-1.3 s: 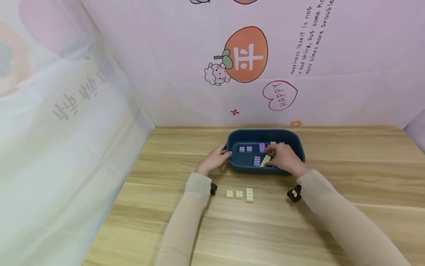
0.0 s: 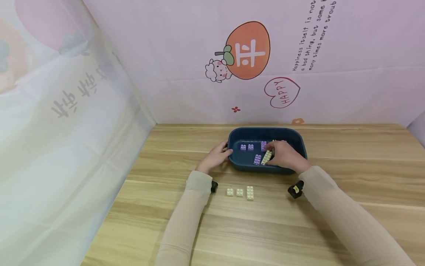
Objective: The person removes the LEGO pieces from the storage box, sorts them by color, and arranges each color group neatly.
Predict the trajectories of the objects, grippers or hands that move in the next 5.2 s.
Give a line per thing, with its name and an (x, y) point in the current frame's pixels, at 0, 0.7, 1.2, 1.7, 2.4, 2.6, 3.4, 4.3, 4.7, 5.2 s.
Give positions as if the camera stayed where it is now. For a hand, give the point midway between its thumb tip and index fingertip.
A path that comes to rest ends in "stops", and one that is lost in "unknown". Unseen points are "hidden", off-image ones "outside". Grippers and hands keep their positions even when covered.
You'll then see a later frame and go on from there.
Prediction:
long cream LEGO brick: (267, 157) (270, 153) (272, 152) (273, 159) (272, 170) (271, 173) (266, 184) (263, 192) stops
right hand: (269, 156) (272, 152) (274, 151) (278, 157) (275, 169) (274, 172) (270, 183) (269, 192) (266, 193) (266, 194)

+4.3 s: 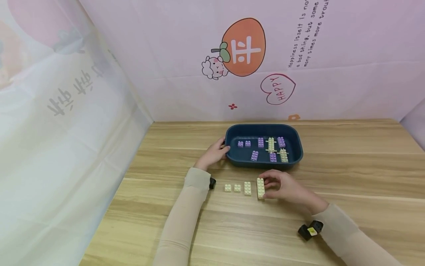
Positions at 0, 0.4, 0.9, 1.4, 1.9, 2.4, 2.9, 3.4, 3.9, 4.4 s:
right hand: (265, 187) (263, 189) (262, 189) (263, 189) (267, 183) (273, 160) (275, 148) (276, 143) stops

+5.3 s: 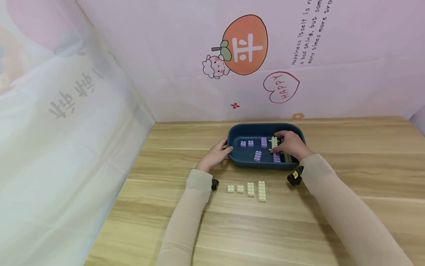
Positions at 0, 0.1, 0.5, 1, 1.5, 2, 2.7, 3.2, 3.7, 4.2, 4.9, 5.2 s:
cream LEGO chassis with axles: (274, 143) (274, 144) (274, 144) (274, 143) (275, 139) (277, 136) (275, 136) (278, 140) (287, 149) (289, 160) (285, 178) (279, 182)
right hand: (277, 142) (277, 142) (276, 144) (276, 143) (277, 140) (279, 136) (278, 136) (281, 139) (289, 148) (291, 159) (287, 176) (281, 181)

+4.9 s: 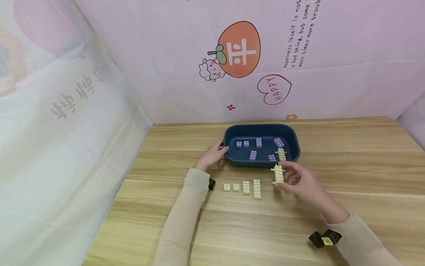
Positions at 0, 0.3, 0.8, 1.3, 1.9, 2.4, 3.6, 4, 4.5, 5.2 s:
cream LEGO chassis with axles: (278, 174) (273, 179) (271, 183) (271, 186) stops
right hand: (280, 174) (275, 179) (274, 184) (273, 187) (272, 187) (272, 186) (278, 146) (276, 146) stops

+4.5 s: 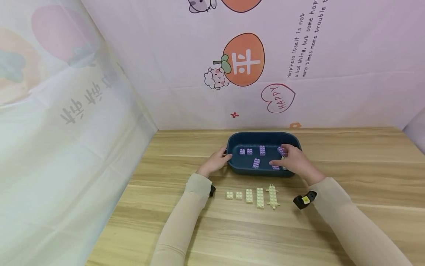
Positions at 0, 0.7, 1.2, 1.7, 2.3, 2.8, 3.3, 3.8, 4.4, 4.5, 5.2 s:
cream LEGO chassis with axles: (284, 164) (280, 164) (276, 164) (272, 161) (272, 162) (271, 163) (272, 163) (272, 163) (272, 156) (273, 155) (279, 150)
right hand: (280, 153) (277, 153) (275, 151) (274, 159) (275, 163) (274, 163) (275, 163) (275, 163) (274, 157) (275, 156) (280, 150)

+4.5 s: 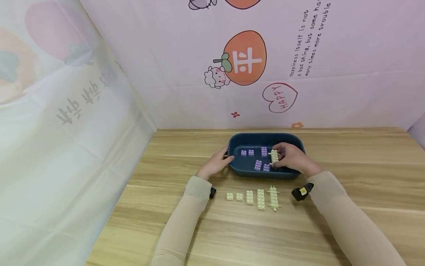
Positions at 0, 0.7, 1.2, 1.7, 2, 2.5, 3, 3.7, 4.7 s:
cream LEGO chassis with axles: (274, 157) (281, 151) (290, 160) (299, 175) (300, 185) (295, 195) (294, 200) stops
right hand: (276, 157) (282, 151) (291, 161) (299, 176) (299, 185) (295, 196) (294, 200) (294, 200) (299, 185)

